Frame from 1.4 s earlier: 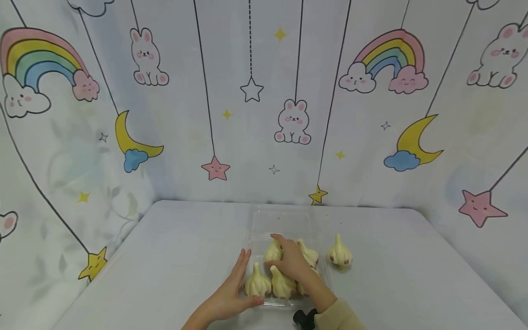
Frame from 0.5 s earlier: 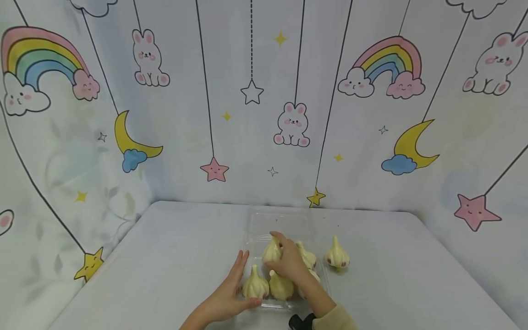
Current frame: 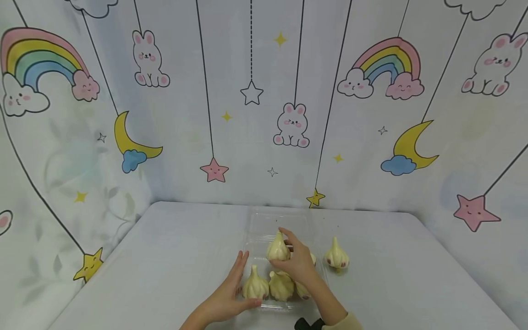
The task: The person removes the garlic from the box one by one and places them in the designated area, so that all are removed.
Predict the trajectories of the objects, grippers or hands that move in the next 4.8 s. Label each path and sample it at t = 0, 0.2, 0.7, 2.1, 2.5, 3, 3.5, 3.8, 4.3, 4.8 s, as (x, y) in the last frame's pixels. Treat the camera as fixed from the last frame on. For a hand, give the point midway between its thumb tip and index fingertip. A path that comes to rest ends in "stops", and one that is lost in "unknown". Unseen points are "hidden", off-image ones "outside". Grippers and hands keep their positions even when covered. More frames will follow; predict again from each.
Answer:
garlic bulb: (278, 250) (281, 251) (290, 253) (330, 250) (343, 246) (355, 244) (363, 250) (364, 253) stops
right hand: (276, 246) (280, 246) (291, 248) (332, 245) (345, 243) (357, 242) (364, 245) (365, 247) (366, 252) (363, 253)

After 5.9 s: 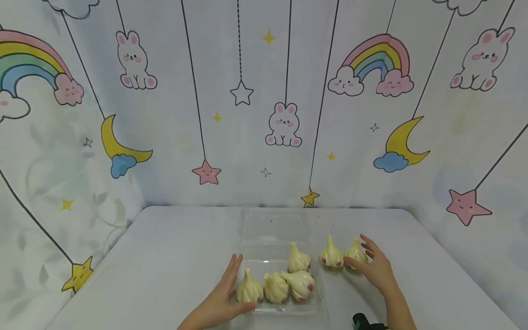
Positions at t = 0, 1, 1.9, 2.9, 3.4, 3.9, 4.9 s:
garlic bulb: (299, 260) (299, 260) (299, 260) (294, 258) (291, 258) (289, 257) (291, 250)
right hand: (357, 246) (349, 238) (310, 243) (288, 253) (287, 253) (287, 253) (289, 248)

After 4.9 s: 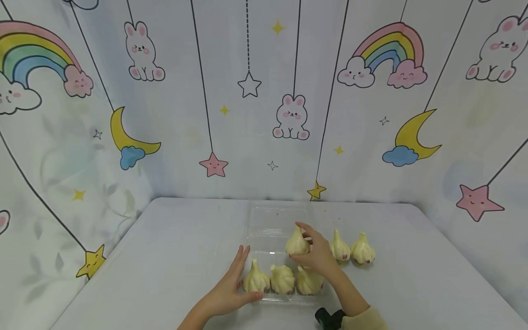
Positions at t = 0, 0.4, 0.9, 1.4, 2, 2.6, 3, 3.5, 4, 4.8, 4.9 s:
garlic bulb: (298, 244) (306, 241) (318, 240) (332, 239) (353, 237) (368, 238) (381, 238) (388, 241) (388, 246) stops
right hand: (296, 241) (305, 237) (318, 237) (333, 235) (355, 233) (372, 232) (383, 233) (390, 236) (389, 243) stops

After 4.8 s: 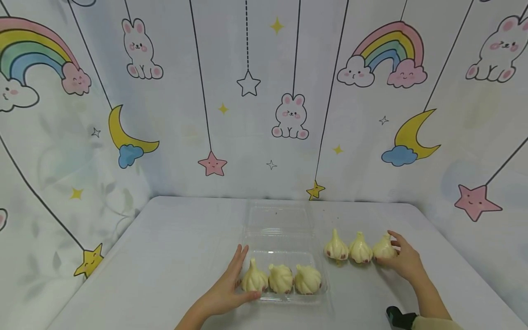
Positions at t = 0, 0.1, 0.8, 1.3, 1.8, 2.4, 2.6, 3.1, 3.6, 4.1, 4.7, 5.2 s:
right hand: (386, 246) (386, 246) (392, 238) (388, 235) (368, 231) (337, 235) (328, 238) (307, 244) (292, 248) (276, 256) (259, 268) (252, 273)

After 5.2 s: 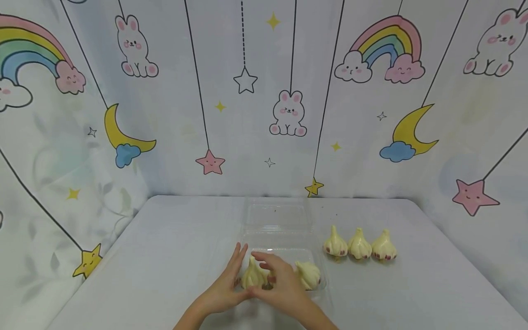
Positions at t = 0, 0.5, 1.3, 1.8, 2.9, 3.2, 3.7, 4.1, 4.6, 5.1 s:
garlic bulb: (253, 276) (254, 276) (253, 276) (253, 276) (264, 264) (275, 261) (294, 256) (309, 252) (325, 249) (337, 249)
right hand: (251, 271) (250, 271) (247, 268) (249, 268) (261, 255) (273, 251) (295, 247) (310, 244) (327, 242) (340, 242)

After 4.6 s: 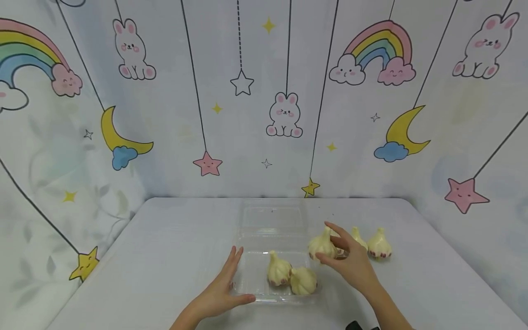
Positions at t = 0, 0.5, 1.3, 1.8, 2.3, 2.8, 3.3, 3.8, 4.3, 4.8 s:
garlic bulb: (322, 247) (334, 247) (339, 258) (338, 264) stops
right hand: (324, 240) (336, 240) (339, 251) (338, 258) (336, 260) (336, 259) (341, 252) (344, 247) (336, 245) (321, 247)

